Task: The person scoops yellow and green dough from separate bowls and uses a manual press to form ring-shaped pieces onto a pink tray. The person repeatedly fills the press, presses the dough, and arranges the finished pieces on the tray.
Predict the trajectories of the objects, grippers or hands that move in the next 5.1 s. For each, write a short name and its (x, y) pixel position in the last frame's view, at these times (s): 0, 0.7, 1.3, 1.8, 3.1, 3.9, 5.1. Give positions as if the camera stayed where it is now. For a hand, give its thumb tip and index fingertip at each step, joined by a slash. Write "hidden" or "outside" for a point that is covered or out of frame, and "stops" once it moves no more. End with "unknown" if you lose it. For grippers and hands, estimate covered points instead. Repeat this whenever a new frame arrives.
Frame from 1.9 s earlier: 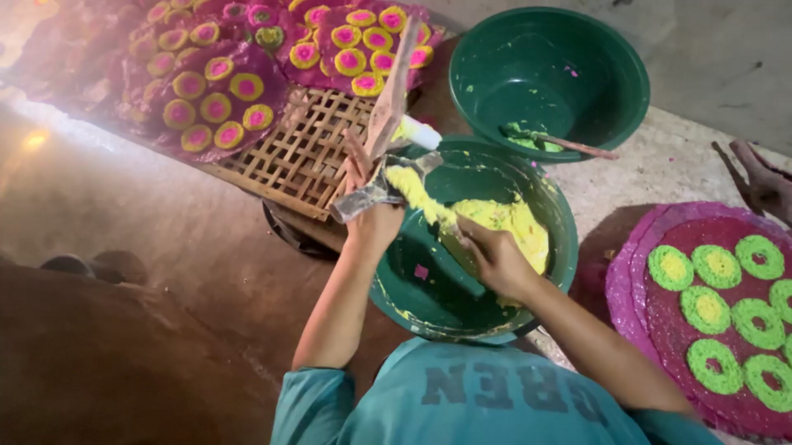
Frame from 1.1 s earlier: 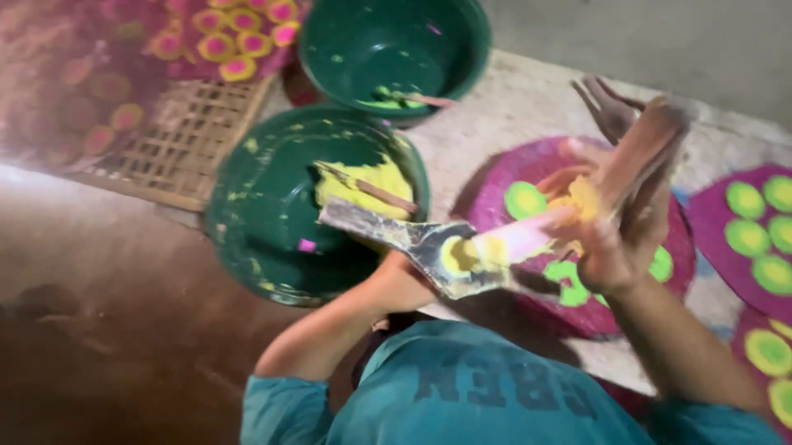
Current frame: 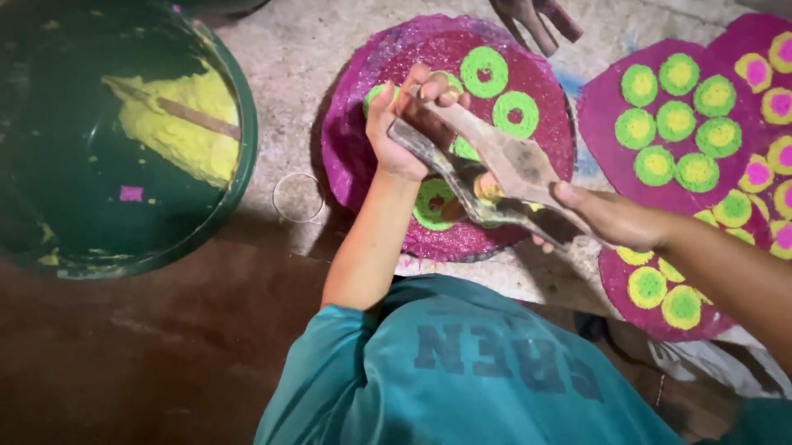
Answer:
wooden dough press with brass nozzle and white plunger: (501, 179) (520, 177) (532, 174) (526, 131) (575, 151) (543, 94) outside
left hand: (383, 86)/(417, 82) (414, 79)/(442, 78) (446, 73)/(464, 90) (443, 19)/(467, 28) (502, 38)/(520, 53) outside (255, 32)/(280, 21)
right hand: (560, 186)/(532, 222) (580, 199)/(542, 227) (572, 198)/(564, 231) (576, 157)/(566, 197) (616, 183)/(599, 211) (584, 118)/(576, 145) outside

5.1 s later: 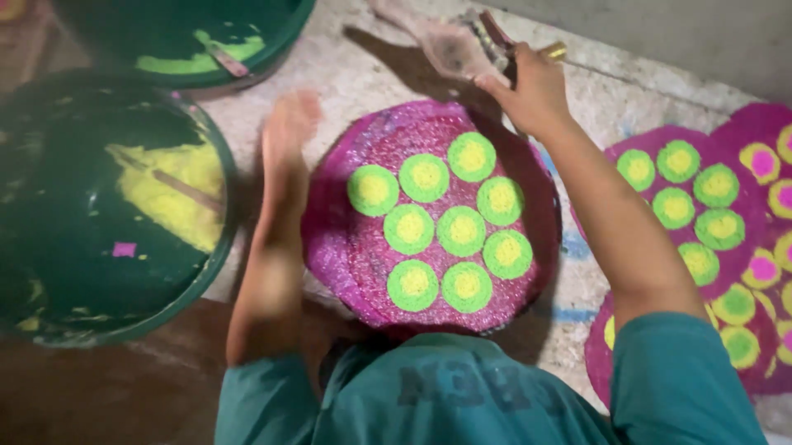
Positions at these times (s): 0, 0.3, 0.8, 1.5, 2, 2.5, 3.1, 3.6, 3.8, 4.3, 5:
wooden dough press with brass nozzle and white plunger: (455, 52) (437, 69) (448, 72) (448, 72) (448, 72) (448, 72) (448, 72) (448, 72) (452, 69) (568, 83) (562, 171)
dark red round mesh sheet with green dough rings: (443, 222) (443, 222) (472, 224) (674, 322) outside (764, 376) (694, 370) stops
thin white ring mold: (305, 259) (305, 259) (305, 259) (305, 259) (305, 259) (305, 259) (305, 259) (305, 259) (329, 273) (443, 228) (443, 228)
left hand: (292, 109)/(314, 99) (342, 240)/(340, 223) (377, 244)/(367, 237) (443, 228)/(459, 202) (625, 251)/(644, 242) (606, 229)/(627, 216) (327, 291)/(313, 276) (315, 281)/(301, 281) (311, 271)/(302, 273) (394, 229)/(392, 217) (139, 383)/(159, 358)
right hand: (482, 81)/(512, 56) (475, 88)/(491, 51) (539, 147)/(541, 134) (656, 204)/(666, 201) (786, 379)/outside (741, 366)/(755, 365) (565, 151)/(584, 127) (465, 105)/(483, 78) (470, 91)/(489, 42) (583, 153)/(573, 137) (575, 248)/(554, 208)

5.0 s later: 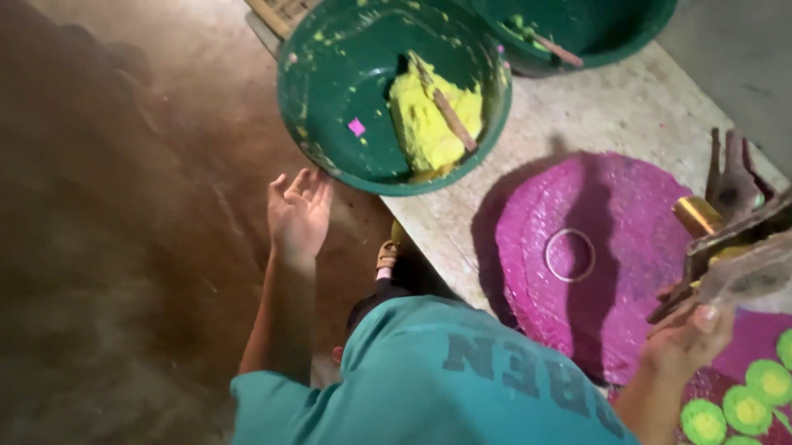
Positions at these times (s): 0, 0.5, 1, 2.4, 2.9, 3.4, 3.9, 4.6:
wooden dough press with brass nozzle and white plunger: (740, 253) (368, 200) (268, 200) (175, 12) (219, 74) (259, 115) (252, 113) (240, 74)
wooden spatula coated in yellow dough: (448, 109) (448, 109) (448, 109) (320, 76) (349, 25) (308, 12) (308, 12) (292, 27)
left hand: (283, 178)/(304, 174) (350, 218)/(374, 174) (251, 193)/(291, 169) (205, 48)/(206, 33) (250, 85)/(246, 73) (278, 133)/(273, 119) (274, 127)/(264, 108) (262, 96)/(252, 74)
right hand: (711, 320)/(699, 285) (417, 236)/(416, 189) (274, 178)/(300, 191) (329, 170)/(329, 155) (375, 90)/(375, 72) (301, 169)/(284, 149) (297, 108)/(283, 77) (385, 92)/(367, 81)

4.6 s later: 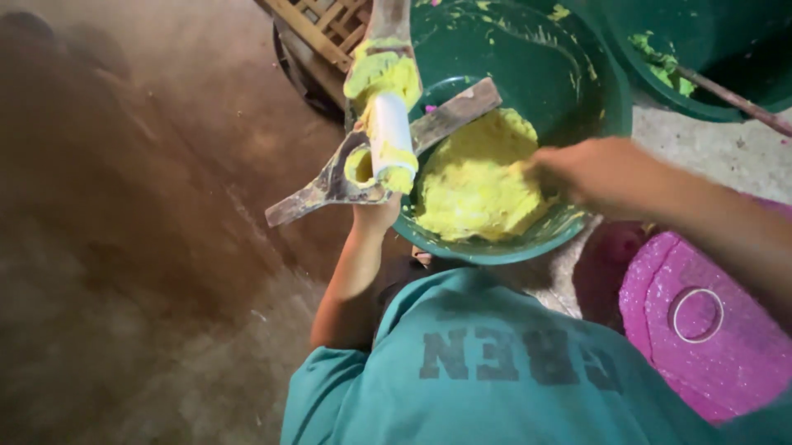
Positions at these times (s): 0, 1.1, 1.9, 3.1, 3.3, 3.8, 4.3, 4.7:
wooden dough press with brass nozzle and white plunger: (375, 146) (369, 138) (373, 137) (462, 193) (433, 147) (457, 122) (493, 163) (440, 164)
wooden spatula coated in yellow dough: (535, 171) (475, 235) (500, 187) (553, 254) (608, 224) (540, 199) (575, 202) (586, 248)
left hand: (402, 175)/(395, 153) (398, 165)/(395, 152) (402, 150)/(370, 123) (475, 211)/(488, 164) (464, 170)/(451, 128) (470, 155)/(475, 117) (486, 180)/(496, 134) (452, 203)/(459, 158)
right hand: (567, 194)/(536, 172) (506, 243)/(465, 214) (525, 194)/(489, 180) (546, 248)/(542, 235) (628, 243)/(612, 205) (549, 210)/(542, 175) (571, 210)/(556, 204) (642, 273)/(626, 247)

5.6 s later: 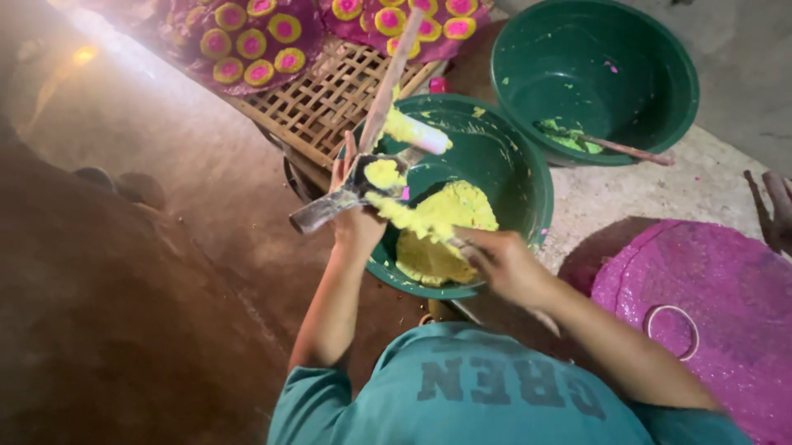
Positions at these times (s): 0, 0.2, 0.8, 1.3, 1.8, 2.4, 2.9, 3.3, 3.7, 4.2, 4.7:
wooden dough press with brass nozzle and white plunger: (377, 161) (385, 155) (369, 181) (390, 133) (386, 181) (348, 180) (608, 314) (743, 385) outside outside (766, 340)
wooden spatula coated in yellow dough: (445, 235) (456, 211) (486, 124) (452, 166) (523, 178) (459, 237) (489, 219) stops
left hand: (400, 185)/(390, 154) (404, 189)/(392, 155) (368, 225)/(374, 198) (410, 183)/(404, 151) (388, 236)/(381, 182) (372, 231)/(376, 207) (567, 340)/(578, 300) (731, 418)/(746, 383) outside (770, 272)/outside (696, 219)/(721, 226)
right hand: (468, 244)/(456, 221) (466, 223)/(461, 203) (519, 142)/(501, 117) (461, 178)/(456, 168) (545, 200)/(540, 208) (469, 246)/(467, 205) (703, 342)/(747, 299) (791, 432)/outside outside outside outside/(758, 392)

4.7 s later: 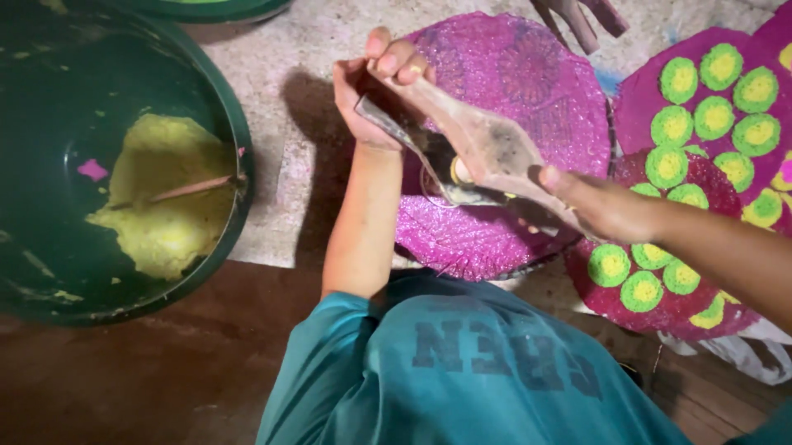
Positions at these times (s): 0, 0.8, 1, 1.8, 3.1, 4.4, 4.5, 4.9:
wooden dough press with brass nozzle and white plunger: (483, 155) (475, 152) (489, 161) (639, 197) (637, 204) (516, 180) (486, 191) (471, 136)
thin white ring mold: (443, 185) (443, 185) (443, 185) (452, 179) (446, 175) (439, 161) stops
left hand: (346, 67)/(372, 60) (355, 44)/(385, 50) (372, 67)/(402, 70) (442, 215)/(455, 141) (446, 211)/(448, 134) (422, 136)/(427, 83) (372, 89)/(453, 64) (328, 37)/(369, 58)
right hand: (551, 175)/(524, 186) (524, 175)/(508, 200) (544, 179)/(532, 205) (687, 264)/(595, 225) (673, 273)/(597, 230) (590, 216)/(527, 208) (544, 212)/(517, 231) (524, 145)/(513, 193)

